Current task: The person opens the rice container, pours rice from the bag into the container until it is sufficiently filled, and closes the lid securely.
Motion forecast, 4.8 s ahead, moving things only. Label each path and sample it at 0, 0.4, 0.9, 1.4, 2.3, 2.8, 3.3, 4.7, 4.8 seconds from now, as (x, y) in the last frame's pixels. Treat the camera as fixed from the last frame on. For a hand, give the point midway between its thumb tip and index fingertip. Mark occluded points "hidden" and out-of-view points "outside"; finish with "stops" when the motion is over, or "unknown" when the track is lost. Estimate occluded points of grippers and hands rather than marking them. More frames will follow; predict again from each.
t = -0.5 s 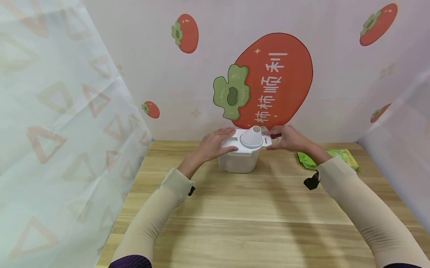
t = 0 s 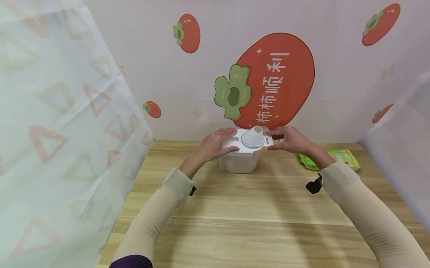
left hand: (237, 141) (238, 140) (233, 129) (232, 129) (232, 133) (234, 139) (234, 140) (232, 132) (231, 132)
right hand: (267, 141) (268, 144) (265, 141) (259, 140) (258, 135) (257, 131) (256, 130) (250, 147) (249, 147)

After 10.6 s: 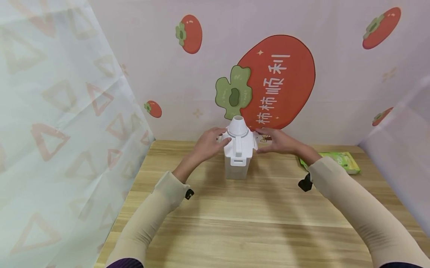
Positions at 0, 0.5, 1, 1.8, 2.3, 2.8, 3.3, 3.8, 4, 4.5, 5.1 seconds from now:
white lid with measuring cup: (239, 143) (239, 143) (239, 142) (240, 142) (239, 141) (239, 141) (240, 139) (232, 134) (227, 133) (212, 133) (196, 139)
clear plastic rice container: (236, 169) (237, 169) (237, 169) (236, 169) (236, 169) (236, 169) (237, 167) (237, 163) (238, 159) (238, 153) (237, 152)
left hand: (230, 135) (232, 135) (236, 138) (237, 142) (240, 146) (239, 146) (240, 144) (232, 138) (226, 138) (210, 138) (193, 144)
right hand: (256, 141) (256, 141) (254, 151) (244, 158) stops

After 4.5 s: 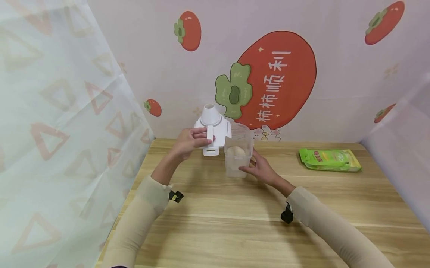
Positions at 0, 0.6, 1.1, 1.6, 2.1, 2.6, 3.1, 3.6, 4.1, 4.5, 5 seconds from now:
white lid with measuring cup: (212, 132) (196, 138) (185, 143) (180, 146) (175, 151) stops
left hand: (210, 136) (193, 143) (183, 149) (176, 152) (172, 156) (171, 160) (170, 159) (169, 151) (179, 145) (188, 145) (200, 143)
right hand: (242, 156) (242, 157) (243, 157) (246, 160) (251, 159) (259, 159) (264, 159) (270, 159) (277, 160) (285, 160) (294, 159)

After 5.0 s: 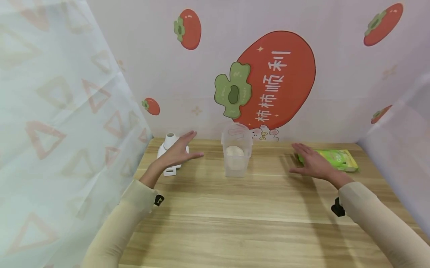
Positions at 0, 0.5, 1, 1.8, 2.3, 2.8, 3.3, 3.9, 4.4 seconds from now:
left hand: (199, 143) (211, 143) (218, 143) (228, 144) (229, 145) (231, 144) (232, 143) unknown
right hand: (293, 159) (302, 160) (311, 160) (323, 162) (324, 161) (322, 162) (324, 164) stops

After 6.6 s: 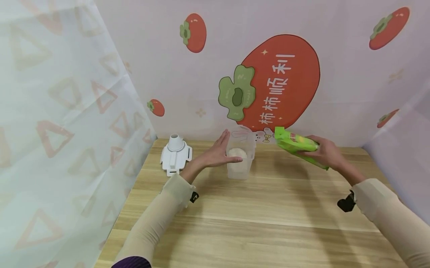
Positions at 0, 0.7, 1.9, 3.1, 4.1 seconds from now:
green rice bag: (300, 145) (287, 140) (269, 131) (261, 133) (256, 131)
right hand: (302, 148) (288, 142) (273, 132) (268, 132) (263, 130)

